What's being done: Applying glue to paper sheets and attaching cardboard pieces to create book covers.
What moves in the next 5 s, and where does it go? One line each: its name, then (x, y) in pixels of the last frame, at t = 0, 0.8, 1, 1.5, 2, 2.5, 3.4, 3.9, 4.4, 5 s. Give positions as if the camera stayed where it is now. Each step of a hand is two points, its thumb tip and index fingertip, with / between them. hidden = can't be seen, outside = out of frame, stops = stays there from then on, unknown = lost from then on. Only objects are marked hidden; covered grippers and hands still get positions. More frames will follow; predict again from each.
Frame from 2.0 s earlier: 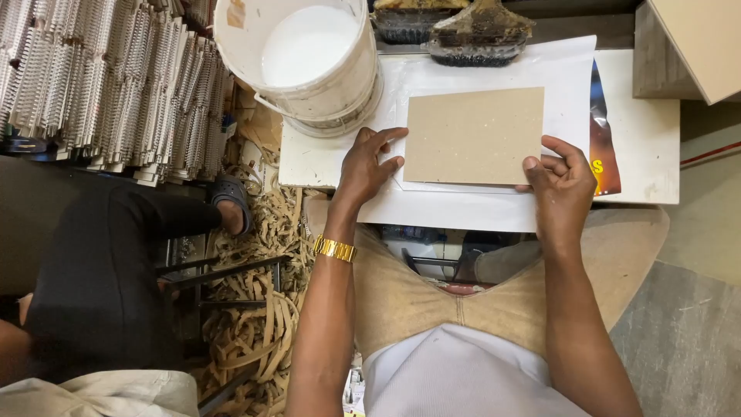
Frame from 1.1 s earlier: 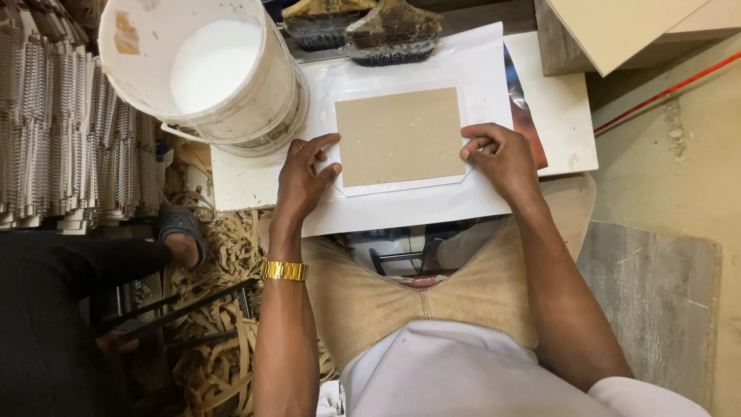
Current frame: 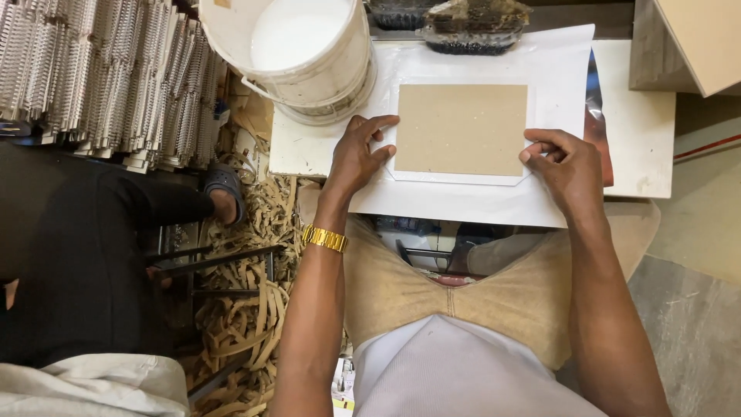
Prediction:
left hand: (391, 150)/(395, 123) (391, 150)/(395, 122) (391, 150)/(396, 122) (392, 150)/(395, 122) (391, 150)/(395, 122) (390, 149)/(395, 122) (390, 149)/(395, 122) (389, 153)/(395, 128) (411, 145)/(421, 134) (450, 152)/(450, 109)
right hand: (523, 157)/(529, 136) (524, 157)/(529, 136) (525, 158)/(529, 136) (526, 158)/(528, 136) (524, 158)/(528, 137) (526, 159)/(528, 137) (524, 157)/(526, 137) (525, 160)/(524, 139) (466, 150)/(468, 123) (451, 149)/(461, 111)

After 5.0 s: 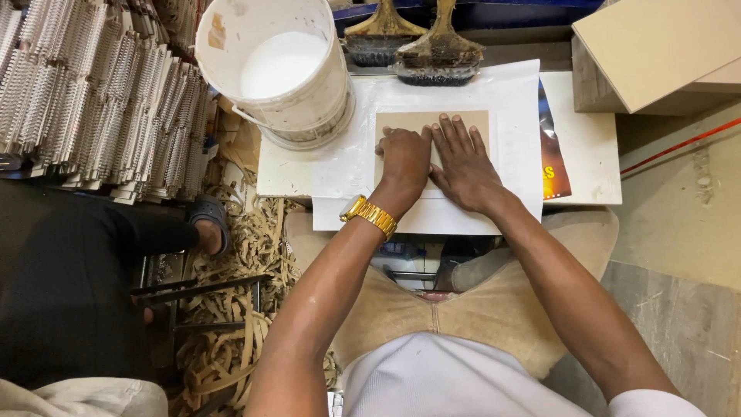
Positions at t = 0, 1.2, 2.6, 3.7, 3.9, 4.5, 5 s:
white cover sheet with blue printed edges: (432, 192) (432, 192) (415, 192) (416, 187) (417, 188) (417, 186) (430, 187)
left hand: (427, 170)/(424, 131) (405, 158)/(425, 133) (406, 189)/(410, 162) (411, 184)/(411, 161) (412, 181)/(410, 161) (419, 190)/(412, 165) (423, 194)/(414, 163)
right hand: (426, 164)/(433, 131) (421, 166)/(432, 132) (419, 190)/(420, 175) (418, 182)/(422, 175) (420, 182)/(421, 177) (422, 182)/(423, 176) (431, 176)/(427, 173)

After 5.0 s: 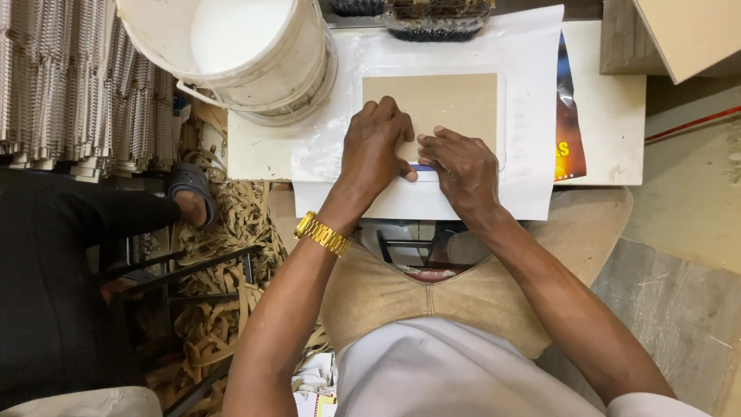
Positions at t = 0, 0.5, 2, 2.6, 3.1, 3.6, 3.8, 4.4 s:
left hand: (418, 177)/(407, 141) (416, 169)/(418, 131) (416, 164)/(417, 131) (407, 161)/(414, 135) (399, 169)/(396, 138) (389, 170)/(390, 144) (386, 173)/(390, 143) (409, 187)/(430, 154)
right hand: (426, 158)/(422, 155) (420, 166)/(422, 158) (484, 159)/(482, 153) (426, 166)/(431, 145) stops

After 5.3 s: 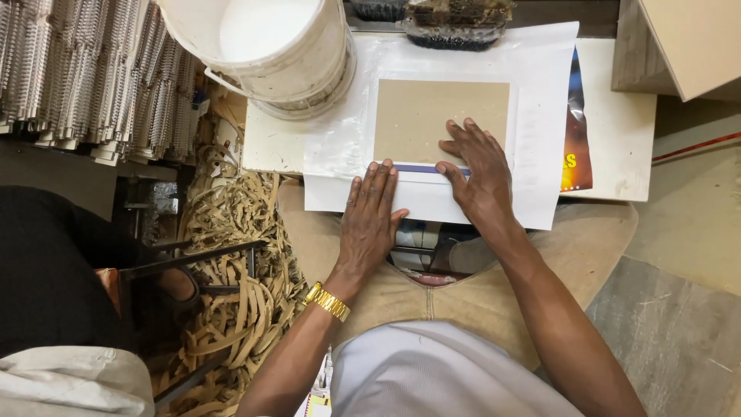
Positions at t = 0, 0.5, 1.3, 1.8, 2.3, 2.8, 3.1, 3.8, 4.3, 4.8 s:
left hand: (412, 210)/(397, 170) (410, 206)/(393, 167) (392, 199)/(398, 169) (397, 200)/(396, 167) (389, 201)/(387, 167) (418, 204)/(423, 171) (419, 203)/(426, 172) (394, 200)/(397, 168) (382, 201)/(393, 169) (415, 204)/(424, 166)
right hand: (434, 166)/(441, 146) (435, 162)/(439, 146) (434, 210)/(440, 176) (460, 210)/(482, 170) (465, 210)/(491, 171) (411, 210)/(425, 170) (419, 206)/(426, 173) (460, 206)/(473, 173) (471, 209)/(486, 175) (451, 208)/(467, 173)

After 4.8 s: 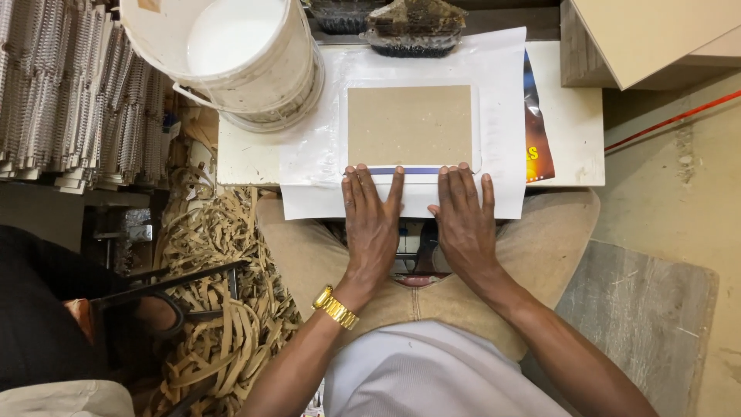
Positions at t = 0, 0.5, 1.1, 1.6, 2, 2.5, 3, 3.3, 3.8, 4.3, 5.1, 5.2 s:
left hand: (393, 205)/(398, 166) (410, 208)/(414, 172) (389, 206)/(386, 171) (379, 204)/(372, 169) (381, 206)/(371, 171) (376, 124)/(383, 87) (373, 107)/(386, 80) (377, 118)/(385, 80) (382, 118)/(385, 80) (385, 122)/(382, 85) (378, 107)/(383, 92) (389, 109)/(387, 92)
right hand: (428, 205)/(439, 171) (412, 206)/(418, 173) (422, 205)/(429, 168) (441, 205)/(452, 169) (446, 204)/(459, 171) (445, 174)/(455, 173) (456, 169)/(457, 173) (457, 172)/(456, 174) (417, 121)/(409, 66) (408, 118)/(401, 90) (409, 109)/(430, 89) (409, 105)/(428, 92)

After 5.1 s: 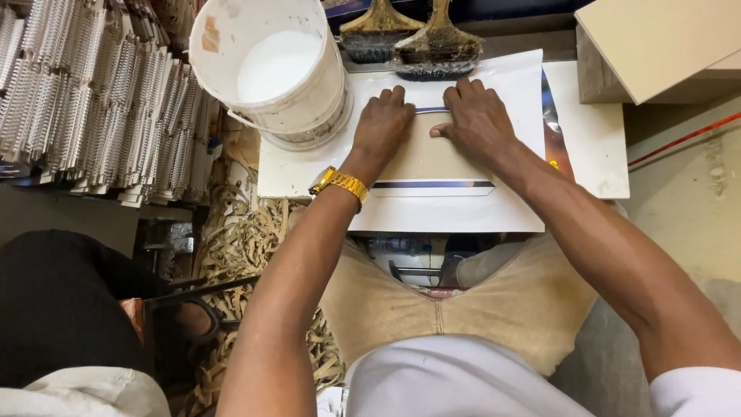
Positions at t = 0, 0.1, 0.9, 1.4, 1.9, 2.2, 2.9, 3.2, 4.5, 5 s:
left hand: (403, 127)/(407, 113) (412, 129)/(410, 114) (432, 130)/(434, 113) (430, 129)/(431, 114) (426, 132)/(430, 113) (426, 131)/(430, 112) (429, 132)/(429, 111) (431, 134)/(438, 103) (432, 131)/(395, 108) (431, 129)/(385, 118)
right hand: (431, 128)/(451, 110) (431, 125)/(449, 112) (437, 127)/(438, 118) (436, 129)/(458, 112) (440, 130)/(486, 122) (440, 130)/(490, 124) (431, 137)/(430, 110) (434, 139)/(431, 109) (428, 138)/(432, 110) (432, 137)/(450, 110)

